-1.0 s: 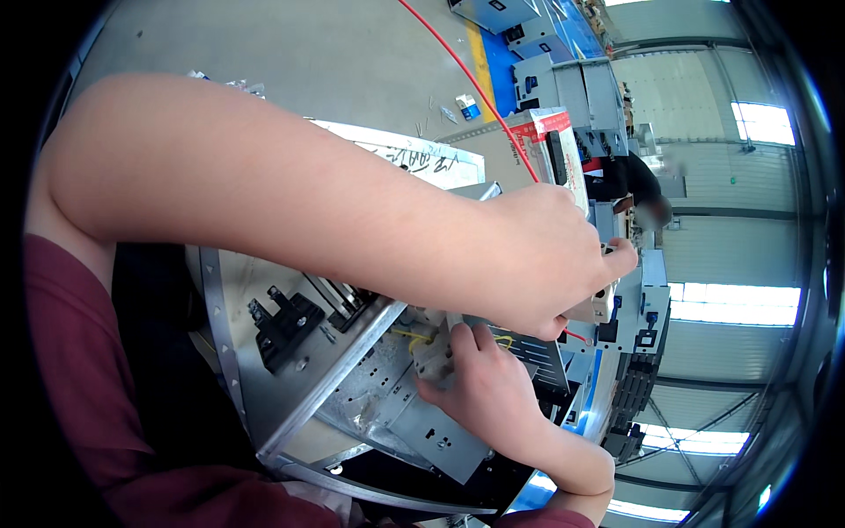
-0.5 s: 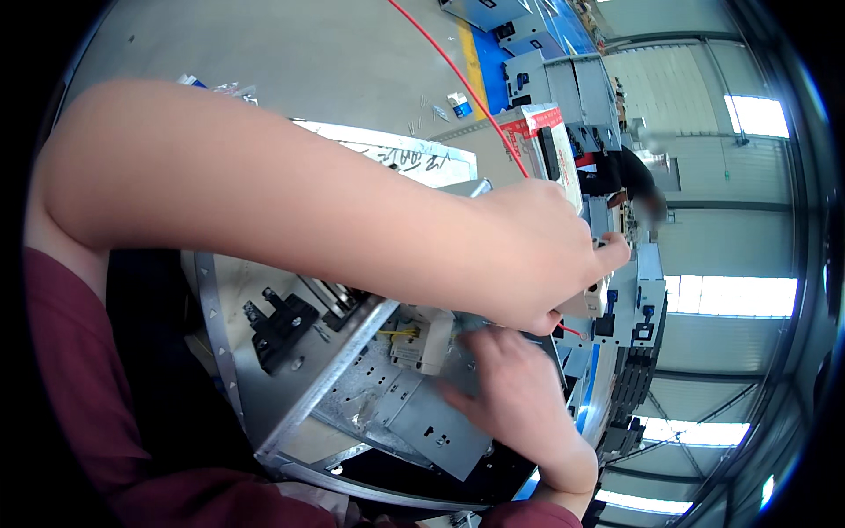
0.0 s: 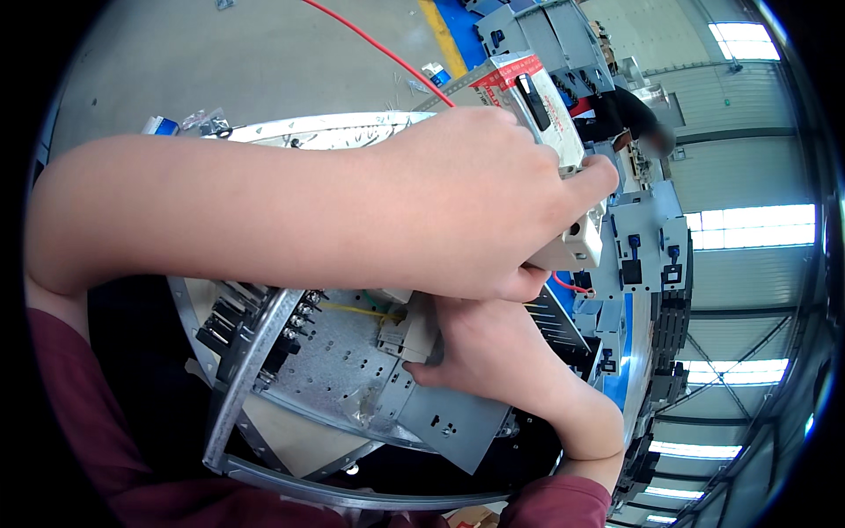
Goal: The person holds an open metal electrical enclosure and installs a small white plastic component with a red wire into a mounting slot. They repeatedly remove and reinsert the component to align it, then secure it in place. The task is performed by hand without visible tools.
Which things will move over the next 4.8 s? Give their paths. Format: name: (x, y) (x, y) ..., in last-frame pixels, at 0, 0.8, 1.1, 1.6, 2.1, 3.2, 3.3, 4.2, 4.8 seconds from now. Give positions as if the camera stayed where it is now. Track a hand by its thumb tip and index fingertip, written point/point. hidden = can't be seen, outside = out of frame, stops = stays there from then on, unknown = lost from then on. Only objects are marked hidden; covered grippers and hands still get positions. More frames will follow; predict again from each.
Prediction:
white plastic component threaded with red wire: (570, 235) (547, 231) (512, 298) (545, 299) (488, 348) (461, 333) stops
red wire: (422, 81) (447, 85) (483, 102) (475, 118) (374, 117) (326, 131) stops
white plastic component with yellow wire: (411, 330) (401, 344) stops
left hand: (524, 256)/(572, 171) (504, 263)/(580, 185) (474, 287)/(564, 254) (479, 277)/(560, 301) (445, 296)/(479, 289) (374, 299)/(382, 281) (374, 299)/(384, 282) (383, 299)/(390, 281) (390, 301)/(386, 281)
right hand: (426, 360)/(429, 289) (648, 299)/(630, 301) (506, 358)/(532, 224) (500, 373)/(539, 232) (478, 384)/(508, 303) (456, 375)/(482, 303) stops

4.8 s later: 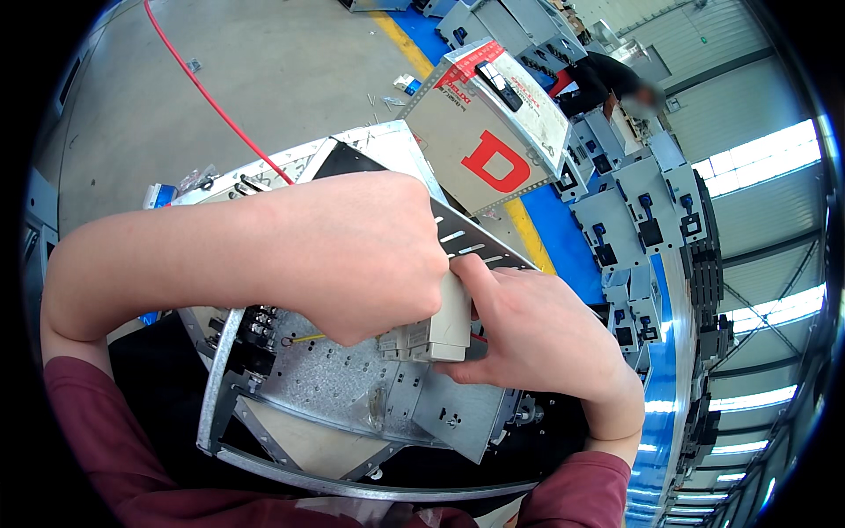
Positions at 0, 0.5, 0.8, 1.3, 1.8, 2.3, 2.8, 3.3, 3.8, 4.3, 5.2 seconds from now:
red wire: (273, 165) (273, 165) (272, 165) (277, 166) (277, 166) (269, 165) (249, 162) (250, 154) (249, 156) stops
white plastic component with green wire: hidden hidden hidden hidden hidden hidden hidden (408, 283) (408, 283) (408, 283) (371, 306)
left hand: (364, 298)/(354, 279) (362, 296)/(347, 275) (361, 295)/(346, 274) (363, 299)/(349, 282) (360, 297)/(350, 281) (352, 297)/(339, 279) (343, 291)/(337, 268) (349, 275)/(346, 270) (354, 274)/(366, 266) (340, 279)/(394, 249) (314, 309)/(348, 268)
right hand: (452, 366)/(464, 282) (452, 364)/(463, 281) (451, 364)/(461, 281) (439, 366)/(454, 287) (437, 371)/(458, 291) (456, 370)/(453, 281) (466, 345)/(461, 287) (457, 337)/(464, 291) (459, 335)/(465, 291) (464, 339)/(458, 279) (464, 343)/(460, 284)

